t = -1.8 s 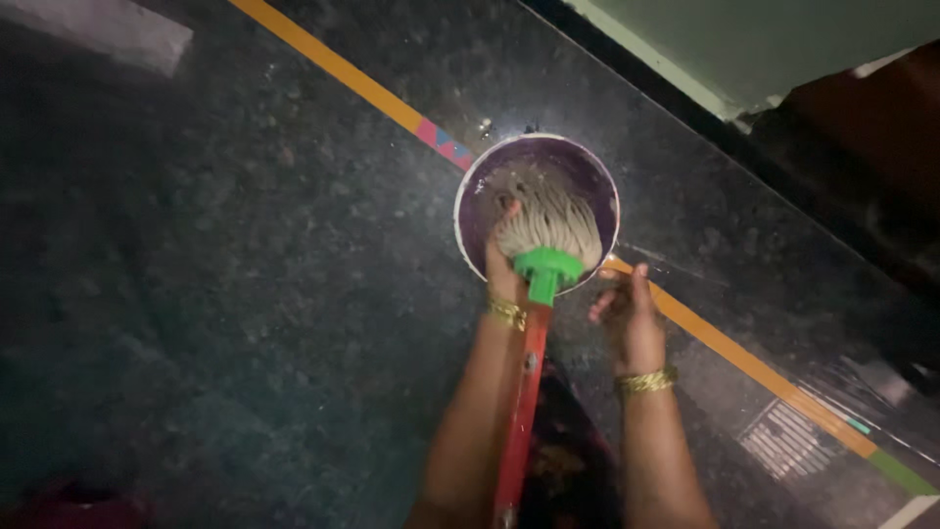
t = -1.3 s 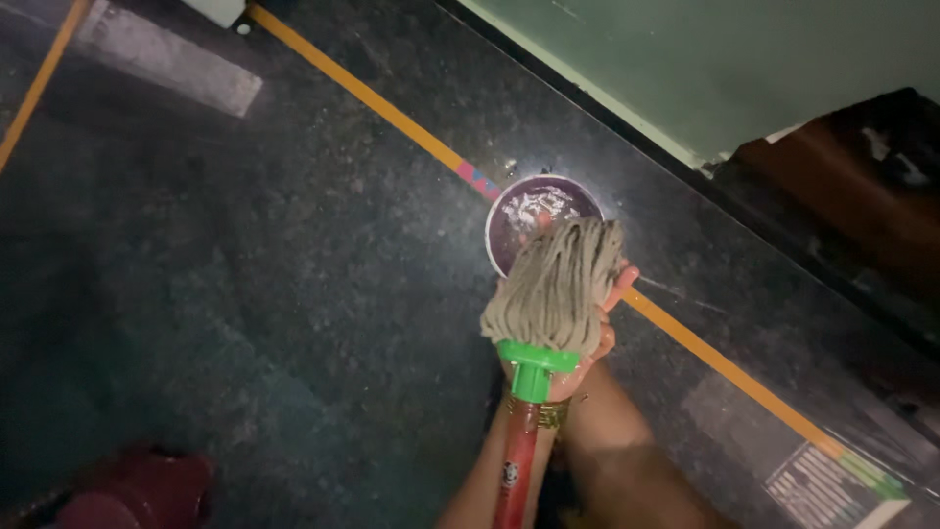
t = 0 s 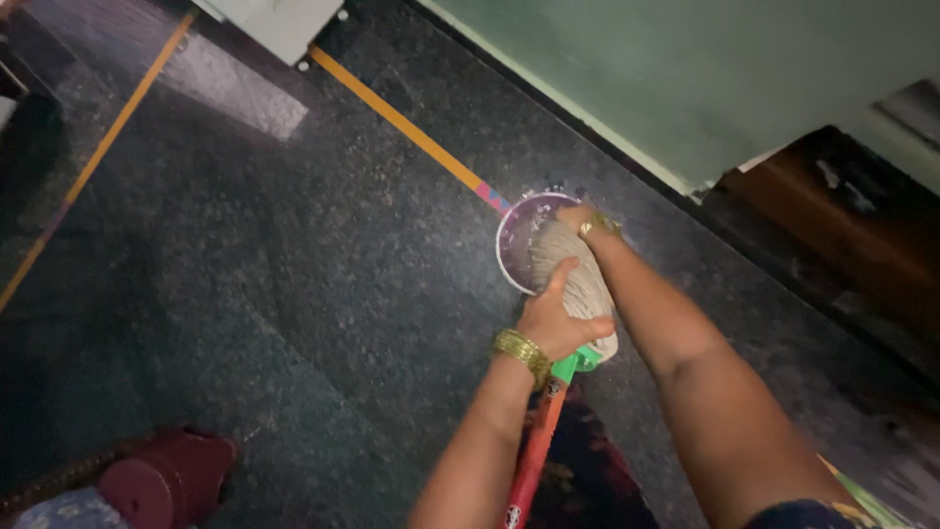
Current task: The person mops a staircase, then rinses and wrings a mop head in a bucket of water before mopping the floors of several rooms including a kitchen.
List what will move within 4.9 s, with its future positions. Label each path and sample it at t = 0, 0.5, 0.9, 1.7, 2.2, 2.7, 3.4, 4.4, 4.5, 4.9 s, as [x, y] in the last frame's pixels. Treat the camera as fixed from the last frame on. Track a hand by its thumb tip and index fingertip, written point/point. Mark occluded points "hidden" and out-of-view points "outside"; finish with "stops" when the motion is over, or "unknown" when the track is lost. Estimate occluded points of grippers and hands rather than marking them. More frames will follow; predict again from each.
string mop with red handle: [590, 347] [526, 309] [564, 322] [618, 328] [595, 309] [551, 289] [631, 316] [539, 271] [529, 251] [527, 250]
left hand: [609, 328]/[570, 255] [481, 283]/[519, 257] [509, 301]/[538, 263] [620, 305]/[518, 273] [592, 278]/[530, 271] [495, 244]/[546, 217] [638, 278]/[648, 267] [474, 232]/[519, 225] [432, 209]/[488, 193] [456, 177]/[492, 159]
right hand: [559, 203]/[550, 214] [610, 228]/[581, 209] [612, 176]/[600, 136] [544, 167]/[551, 169] [552, 131]/[554, 139] [700, 132]/[607, 81] [561, 112]/[554, 106] [563, 103]/[547, 126] [561, 97]/[531, 137] [532, 97]/[497, 154]

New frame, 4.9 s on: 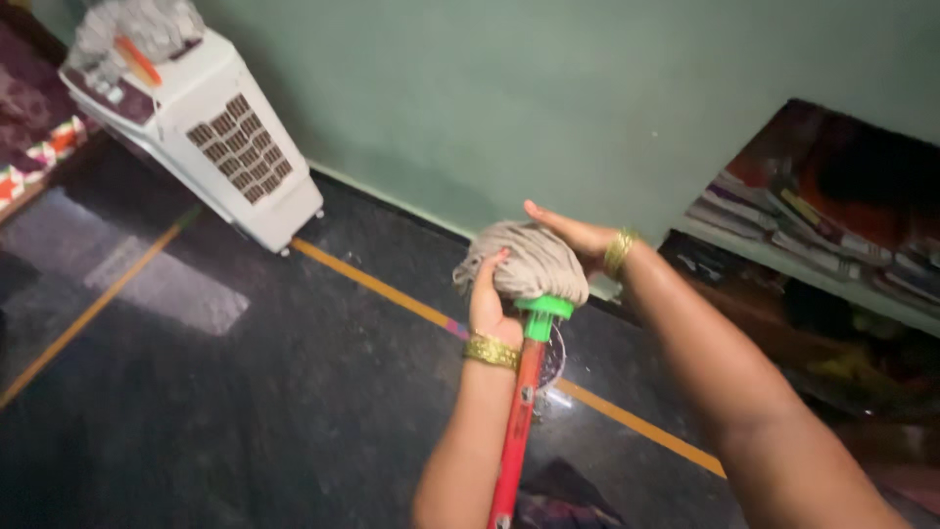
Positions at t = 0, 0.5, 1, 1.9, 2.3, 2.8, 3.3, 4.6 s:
string mop with red handle: [545, 292] [528, 280] [558, 295] [560, 298] [566, 297] [601, 309] [569, 320] [575, 300]
left hand: [502, 252]/[516, 244] [485, 243]/[489, 234] [522, 237]/[541, 229] [524, 267]/[525, 232] [537, 261]/[554, 228] [606, 285]/[592, 253] [563, 291]/[545, 281] [536, 284]/[562, 263]
right hand: [533, 209]/[513, 246] [551, 251]/[532, 261] [536, 212]/[497, 250] [557, 269]/[563, 289] [565, 227]/[512, 263] [541, 225]/[521, 224] [510, 266]/[508, 233] [584, 211]/[514, 238]

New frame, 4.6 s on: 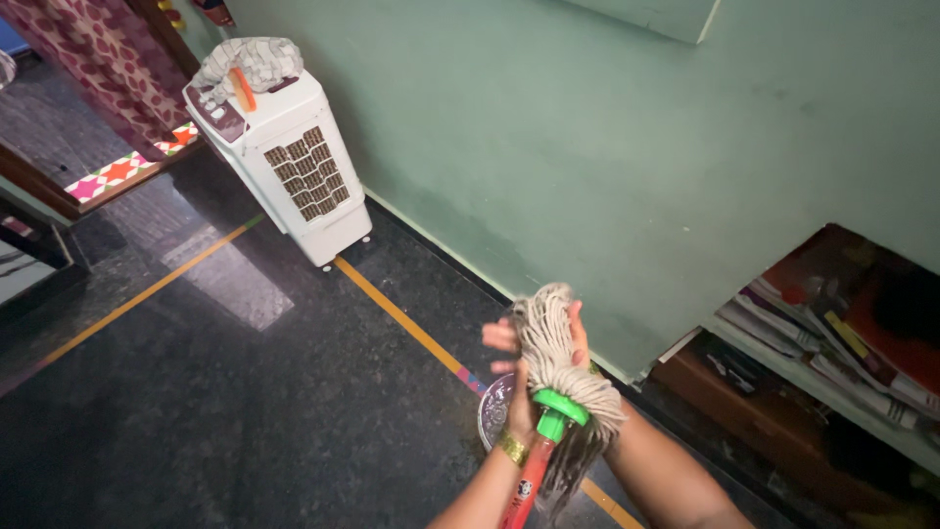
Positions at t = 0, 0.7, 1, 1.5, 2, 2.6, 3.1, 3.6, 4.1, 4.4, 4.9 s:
string mop with red handle: [561, 389] [593, 419] [580, 418] [559, 416] [571, 401] [568, 419] [591, 440] [569, 467] [573, 465] [558, 458] [560, 451]
left hand: [524, 363]/[559, 346] [603, 396]/[605, 393] [588, 384]/[571, 384] [555, 384]/[538, 387] [519, 331]/[535, 330] [533, 342]/[557, 334] [560, 352]/[580, 348] [575, 388]/[581, 397] [564, 377]/[565, 388] [544, 344]/[569, 363] [551, 354]/[574, 367]
right hand: [583, 302]/[509, 314] [533, 353]/[530, 348] [522, 357]/[531, 356] [500, 355]/[506, 358] [509, 344]/[519, 337] [585, 312]/[558, 347] [568, 292]/[527, 269] [519, 370]/[500, 326] [528, 357]/[532, 347] [583, 322]/[545, 339] [584, 319]/[541, 268]

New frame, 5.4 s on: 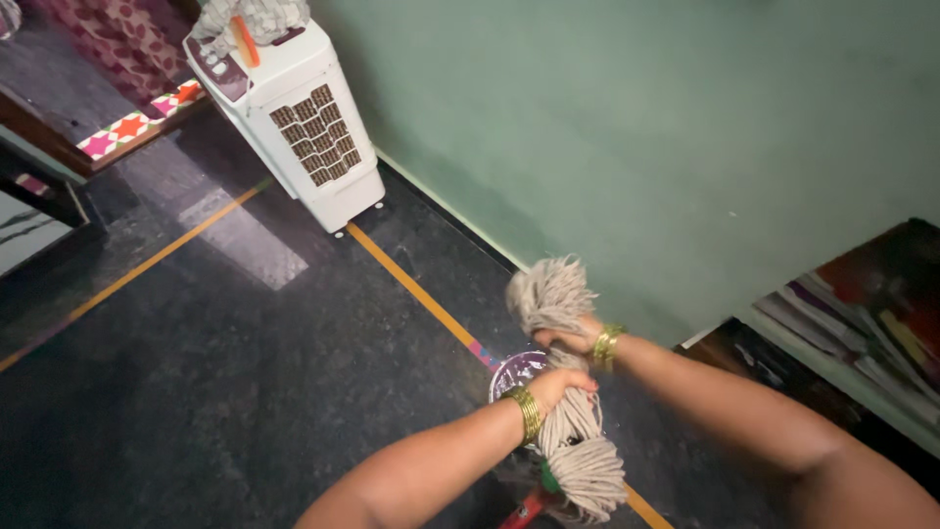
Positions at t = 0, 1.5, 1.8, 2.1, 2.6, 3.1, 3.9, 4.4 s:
string mop with red handle: [576, 453] [568, 465] [561, 470] [551, 465] [566, 467] [565, 445] [560, 434] [567, 449]
left hand: [591, 381]/[590, 385] [590, 354]/[629, 360] [586, 354]/[621, 376] [597, 370]/[599, 375] [591, 364]/[575, 348] [558, 348]/[591, 356] [588, 356]/[593, 366] [578, 368]/[585, 378]
right hand: [543, 334]/[536, 321] [617, 340]/[555, 323] [615, 328]/[579, 264] [550, 329]/[552, 317] [536, 357]/[548, 345] [589, 340]/[556, 334] [533, 338]/[533, 298] [541, 362]/[547, 355]

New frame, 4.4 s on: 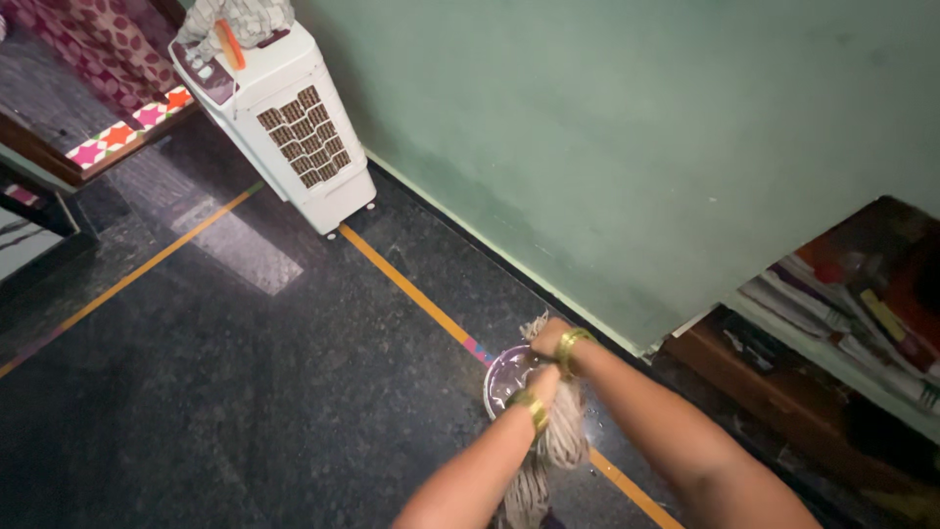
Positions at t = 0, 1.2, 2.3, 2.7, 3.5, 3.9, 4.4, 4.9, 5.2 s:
string mop with red handle: [558, 441] [570, 435] [559, 439] [565, 447] [551, 432] [548, 434] [553, 433] [522, 373] [496, 421]
left hand: [568, 361]/[575, 370] [583, 358]/[589, 367] [561, 363]/[576, 377] [583, 402]/[600, 388] [575, 383]/[565, 379] [565, 375]/[553, 373] [552, 373]/[535, 373] [530, 372]/[502, 357] [444, 368]/[454, 387]
right hand: [531, 355]/[537, 349] [521, 309]/[509, 314] [555, 316]/[532, 309] [580, 309]/[581, 325] [527, 310]/[534, 338] [527, 316]/[530, 339] [514, 319]/[515, 340] [514, 332]/[529, 313] [530, 324]/[537, 313]

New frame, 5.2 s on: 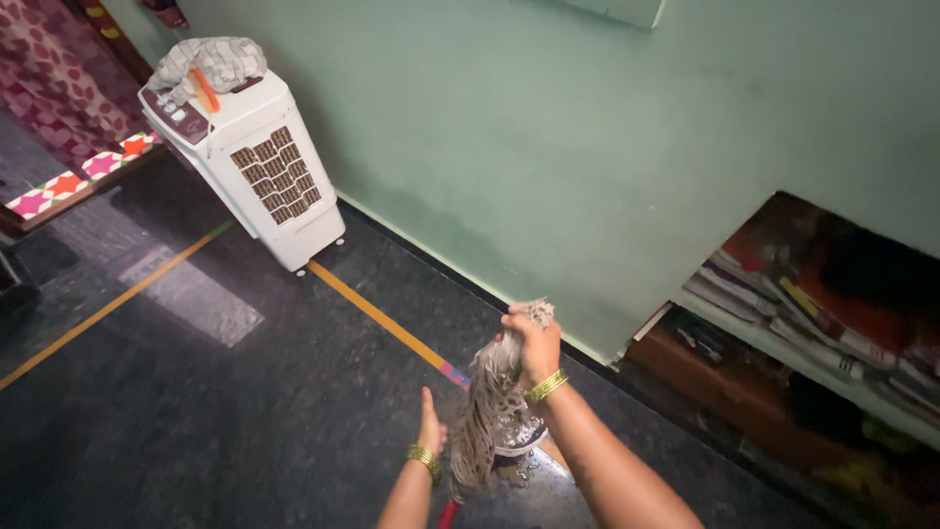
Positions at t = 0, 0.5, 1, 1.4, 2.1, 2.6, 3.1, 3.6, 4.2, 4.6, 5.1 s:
string mop with red handle: [485, 411] [498, 386] [507, 339] [506, 338] [495, 332] [488, 335] [513, 354] [514, 351] [529, 380] [545, 388] [558, 401]
left hand: [428, 380]/[437, 401] [463, 372]/[455, 391] [517, 418]/[468, 372] [483, 388]/[484, 365] [481, 365]/[477, 358] [454, 329]/[506, 356] [433, 297]/[527, 300] [475, 273]/[538, 295] [493, 311]/[553, 317] [501, 321]/[564, 322] [533, 350]/[587, 351]
right hand: [509, 319]/[514, 309] [551, 293]/[545, 283] [578, 244]/[575, 241] [596, 222]/[592, 223] [566, 219]/[562, 220] [543, 246]/[533, 245] [605, 510]/[605, 494] [493, 502]/[491, 481] [547, 307]/[555, 306] [564, 332]/[540, 359] [545, 331]/[517, 346]

